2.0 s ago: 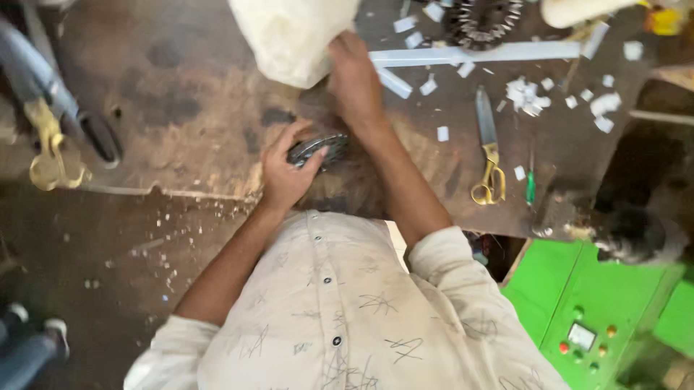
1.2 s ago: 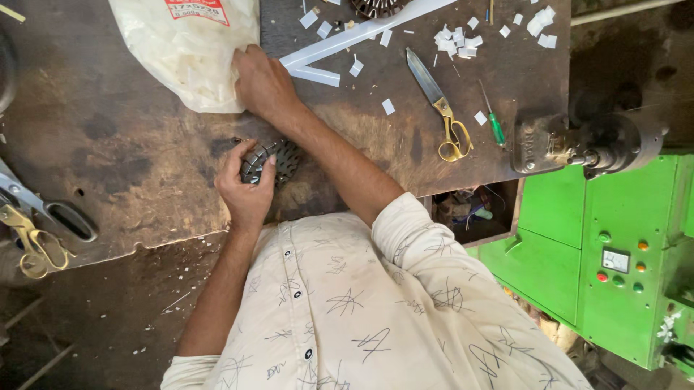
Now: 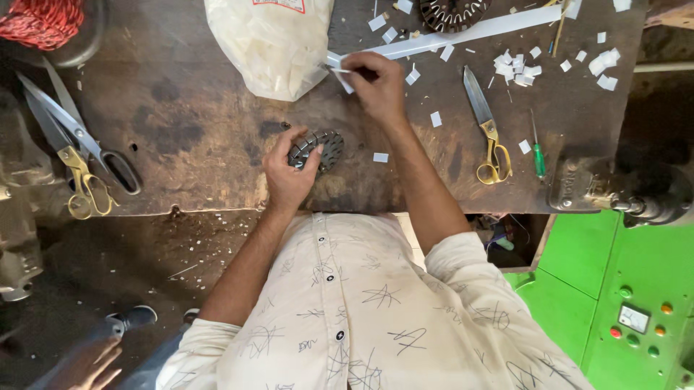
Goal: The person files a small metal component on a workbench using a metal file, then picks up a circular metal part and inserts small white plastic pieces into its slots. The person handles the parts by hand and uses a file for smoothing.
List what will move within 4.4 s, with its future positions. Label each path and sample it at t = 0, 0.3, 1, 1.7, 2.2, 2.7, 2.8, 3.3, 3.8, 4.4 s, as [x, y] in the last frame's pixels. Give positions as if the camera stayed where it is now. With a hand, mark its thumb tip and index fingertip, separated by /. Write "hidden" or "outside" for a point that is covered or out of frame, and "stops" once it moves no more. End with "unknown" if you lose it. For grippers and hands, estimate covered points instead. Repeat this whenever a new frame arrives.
round slotted metal stator: [316, 152] [314, 152] [319, 158] [319, 153] [313, 151] [311, 146] [310, 147] [310, 146] [333, 169] [333, 169]
bunch of small white plastic pieces: [340, 71] [380, 122] [385, 116] stops
small white plastic piece: hidden hidden [401, 118] [326, 147] [319, 143] hidden hidden hidden hidden hidden
left hand: [318, 149]/[305, 129] [317, 147]/[304, 129] [324, 150]/[310, 119] [304, 152]/[315, 140] [299, 146]/[303, 125] [298, 147]/[300, 125] [296, 146]/[298, 124] [294, 149]/[293, 124] [330, 187]/[321, 151] [332, 187]/[320, 148]
right hand: [347, 77]/[343, 67] [391, 130]/[380, 108] [400, 120]/[404, 107] [330, 155]/[330, 148] [322, 142]/[326, 145] [320, 151]/[321, 146] [316, 149]/[318, 141] [315, 147]/[314, 118] [347, 168]/[351, 156] [349, 169]/[356, 157]

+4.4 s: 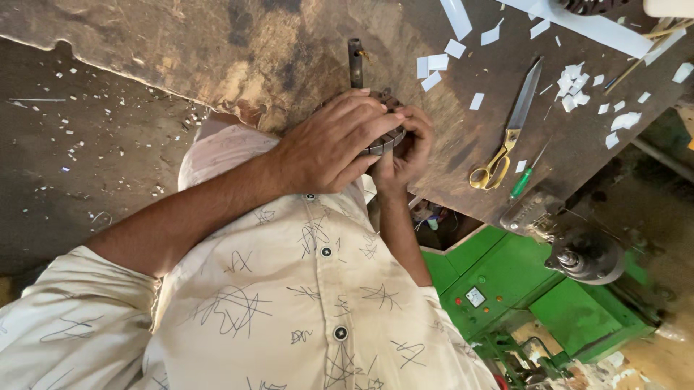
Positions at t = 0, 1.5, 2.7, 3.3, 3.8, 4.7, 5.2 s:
round slotted metal stator: [380, 132] [372, 76] [371, 81] [381, 83] [382, 76] stops
small white plastic piece: hidden hidden [423, 173] [397, 88] [388, 80] hidden hidden
left hand: [375, 162]/[397, 118] [382, 71]/[386, 20] [385, 77]/[394, 29] [377, 86]/[394, 58] [381, 86]/[404, 57] [379, 85]/[397, 51] [376, 83]/[392, 41]
right hand: [387, 131]/[404, 123] [391, 105]/[405, 80] [404, 198]/[414, 182] [395, 103]/[407, 93] [393, 85]/[394, 92] [393, 82]/[431, 59] [387, 81]/[415, 44]

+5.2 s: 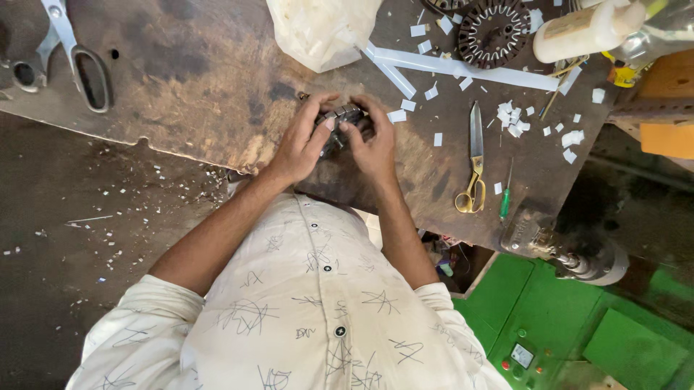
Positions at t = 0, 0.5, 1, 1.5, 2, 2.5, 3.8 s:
round slotted metal stator: [343, 126] [340, 125] [334, 127] [318, 138] [327, 142] stops
bunch of small white plastic pieces: [399, 113] [399, 113] [411, 111] [430, 147] [405, 184] [366, 223] hidden
left hand: [328, 123]/[333, 95] [328, 122]/[330, 95] [328, 125]/[333, 113] [323, 120]/[329, 107] [353, 229]/[358, 237] [364, 209]/[373, 225] [434, 154]/[433, 149]
right hand: [343, 127]/[356, 99] [347, 123]/[350, 123] [403, 122]/[411, 113] [413, 141]/[427, 127] [379, 190]/[386, 179] [402, 231]/[404, 223] [426, 131]/[408, 117]

